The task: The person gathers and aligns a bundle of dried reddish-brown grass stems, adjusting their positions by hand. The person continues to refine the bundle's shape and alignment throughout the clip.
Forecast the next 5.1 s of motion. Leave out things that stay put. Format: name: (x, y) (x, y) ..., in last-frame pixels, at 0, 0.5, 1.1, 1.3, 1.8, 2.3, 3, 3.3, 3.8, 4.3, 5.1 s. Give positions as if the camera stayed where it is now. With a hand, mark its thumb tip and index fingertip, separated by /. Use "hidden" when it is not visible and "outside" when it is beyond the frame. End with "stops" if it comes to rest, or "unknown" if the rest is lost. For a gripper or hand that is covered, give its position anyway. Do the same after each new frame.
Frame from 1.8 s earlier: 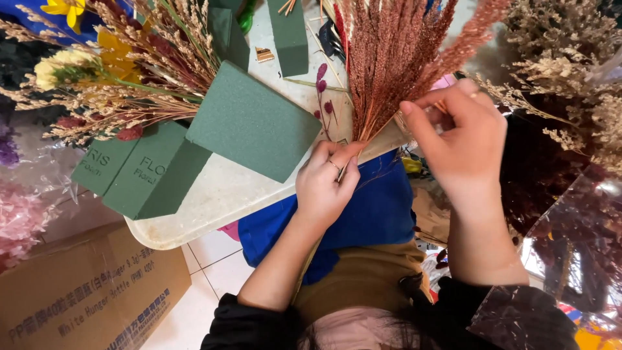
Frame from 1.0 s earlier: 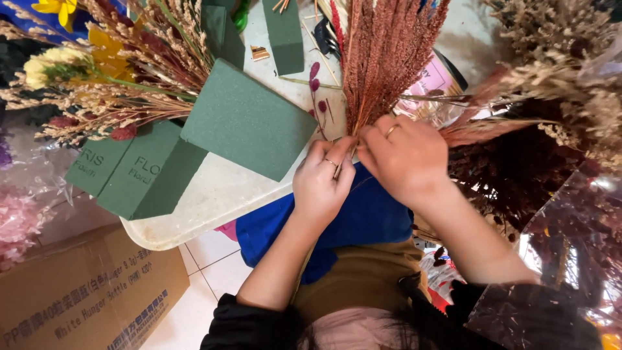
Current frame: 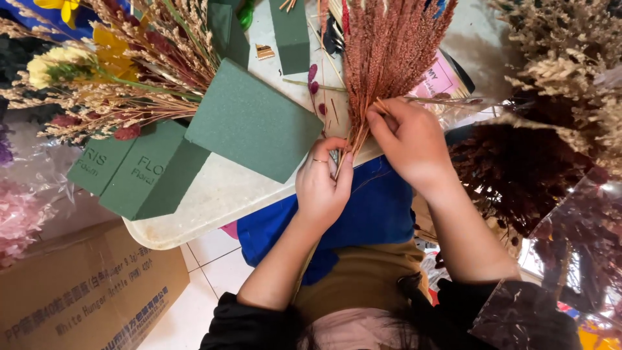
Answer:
long bundle of reddish-brown dried grass: (371, 95) (372, 96) (368, 90) (367, 90) (380, 105) (375, 98) (395, 98) (389, 90) (382, 97) (379, 97) (373, 95)
small bunch of short reddish-brown grass sprigs: hidden hidden hidden hidden (394, 155) (390, 156) (396, 164) (401, 173) (443, 147) (487, 120) (474, 134)
left hand: (348, 155)/(343, 145) (361, 157)/(358, 143) (353, 154)/(356, 146) (340, 151)/(361, 138) (367, 152)/(364, 144) (351, 133)/(354, 136) (377, 145)/(378, 133) (372, 141)/(371, 136) (365, 138)/(362, 135) (368, 141)/(367, 138) (357, 143)/(359, 139)
right hand: (365, 116)/(370, 119) (386, 112)/(387, 108) (363, 104)/(370, 100) (374, 106)/(379, 103) (386, 115)/(397, 119) (389, 107)/(396, 113) (402, 116)/(406, 117) (383, 127)/(385, 121) (389, 139)/(383, 133) (396, 138)/(385, 128) (365, 140)/(375, 140)

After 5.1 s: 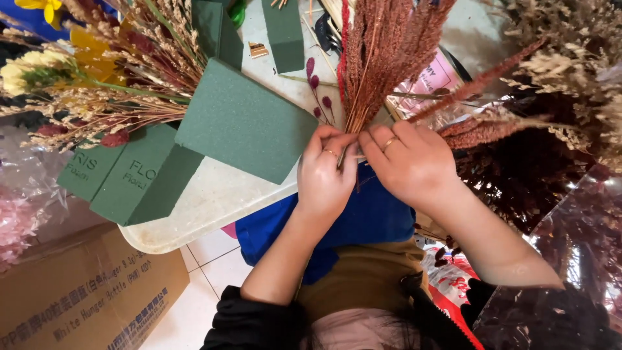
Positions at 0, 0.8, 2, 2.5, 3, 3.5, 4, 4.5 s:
long bundle of reddish-brown dried grass: (367, 93) (374, 101) (374, 101) (373, 92) (374, 94) (375, 97) (379, 100) (373, 104)
small bunch of short reddish-brown grass sprigs: (471, 132) (412, 189) (437, 189) (453, 187) (426, 152) (405, 125) (403, 175) (401, 169)
left hand: (353, 143)/(354, 139) (376, 196)/(398, 169) (411, 187)/(417, 175) (372, 146)/(357, 109) (365, 144)/(353, 113) (363, 142)/(351, 128) (351, 146)/(350, 137) (341, 143)/(340, 136)
right hand: (360, 140)/(370, 139) (437, 140)/(437, 141) (437, 157)/(422, 135) (462, 129)/(441, 145) (381, 133)/(374, 115) (387, 128)/(391, 118) (395, 118)/(395, 108) (388, 110)/(393, 105)

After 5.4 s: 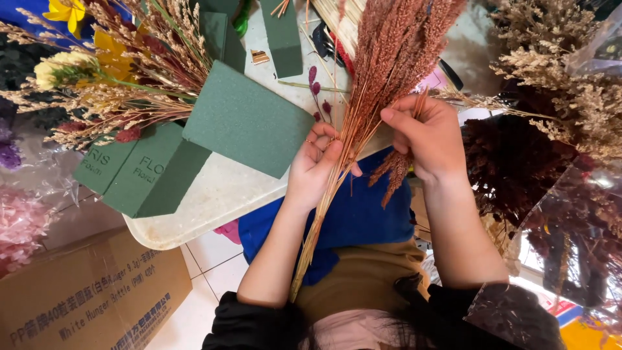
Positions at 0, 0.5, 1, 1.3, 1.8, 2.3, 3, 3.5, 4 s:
long bundle of reddish-brown dried grass: (367, 105) (371, 111) (367, 109) (367, 108) (385, 100) (388, 101) (383, 104) (385, 106) (372, 96)
small bunch of short reddish-brown grass sprigs: (397, 165) (397, 163) (395, 162) (407, 166) (413, 165) (409, 163) (409, 168) (427, 164) (472, 124)
left hand: (338, 143)/(335, 136) (348, 148)/(341, 138) (342, 147)/(337, 137) (344, 141)/(331, 127) (381, 137)/(382, 124) (381, 124)/(379, 124) (380, 140)/(376, 131) (377, 136)/(374, 132) (363, 137)/(360, 135)
right hand: (381, 112)/(391, 113) (376, 111)/(389, 110) (381, 108)/(391, 109) (393, 113)/(407, 121) (393, 112)/(402, 125) (389, 116)/(396, 121) (393, 114)/(398, 120) (419, 107)/(422, 92) (384, 135)/(368, 121)

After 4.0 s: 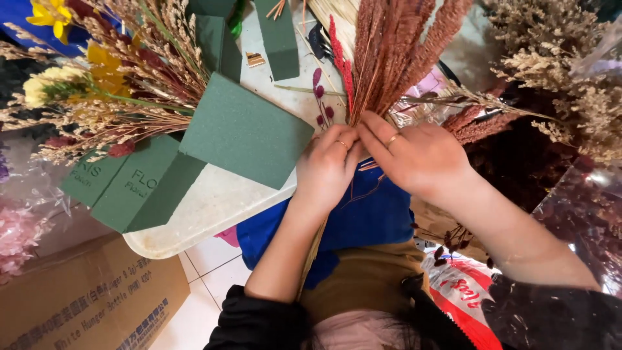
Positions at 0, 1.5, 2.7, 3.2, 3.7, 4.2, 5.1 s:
long bundle of reddish-brown dried grass: (369, 99) (350, 89) (359, 97) (358, 98) (344, 104) (351, 109) (371, 104)
small bunch of short reddish-brown grass sprigs: (471, 126) (447, 99) (427, 180) (399, 171) (393, 174) stops
left hand: (361, 139)/(358, 137) (355, 116)/(349, 123) (362, 129)/(345, 116) (356, 133)/(347, 121) (357, 140)/(340, 121) (358, 144)/(338, 123) (371, 141)/(360, 128)
right hand: (382, 138)/(365, 124) (361, 107)/(364, 106) (388, 118)/(386, 112) (373, 114)/(377, 110) (371, 119)/(378, 116) (370, 123)/(370, 116) (373, 128)/(379, 122)

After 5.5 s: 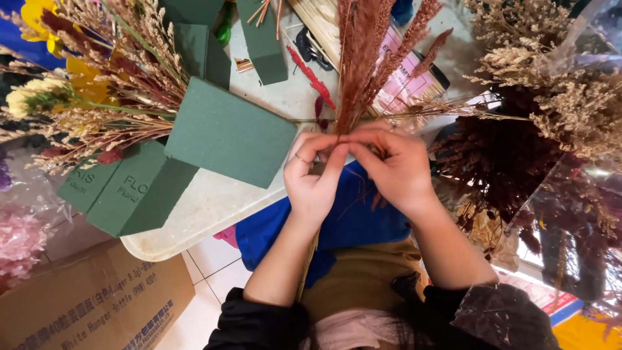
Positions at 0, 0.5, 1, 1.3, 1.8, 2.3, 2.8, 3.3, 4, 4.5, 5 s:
small bunch of short reddish-brown grass sprigs: (379, 196) (365, 162) (463, 147) (465, 143) (445, 136) (404, 89) (389, 158) (400, 180) (450, 157) (454, 156) (398, 167)
left hand: (347, 143)/(340, 136) (351, 146)/(345, 141) (356, 147)/(357, 141) (357, 151)/(359, 155) (341, 141)/(346, 139) (345, 147)/(346, 145) (350, 153)/(346, 144) (341, 145)/(338, 142) (346, 145)/(343, 140) stops
right hand: (347, 142)/(349, 136) (353, 163)/(356, 159) (379, 145)/(372, 128) (368, 152)/(366, 146) (354, 141)/(361, 135) (394, 95)/(403, 99) (353, 99)/(364, 96) (355, 126)/(367, 126) (361, 162)/(357, 148) (365, 179)/(370, 181) (367, 120)/(384, 125)

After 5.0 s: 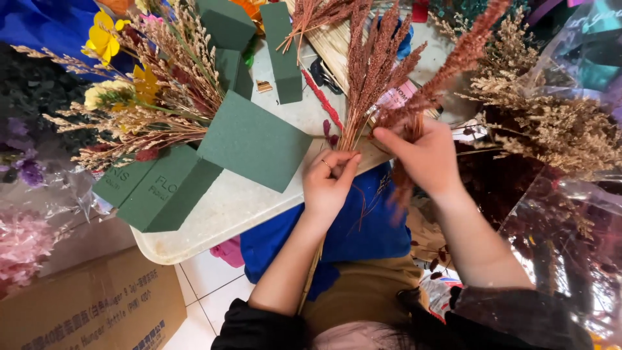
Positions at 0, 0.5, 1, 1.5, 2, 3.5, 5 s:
small bunch of short reddish-brown grass sprigs: (403, 177) (404, 179) (405, 182) (385, 177) hidden hidden (430, 181)
right hand: (375, 135)/(390, 140) (361, 154)/(363, 148) (381, 134)/(377, 108) (361, 129)/(369, 130) (367, 145)/(373, 139) (379, 141)/(385, 141) (470, 133)/(453, 142)

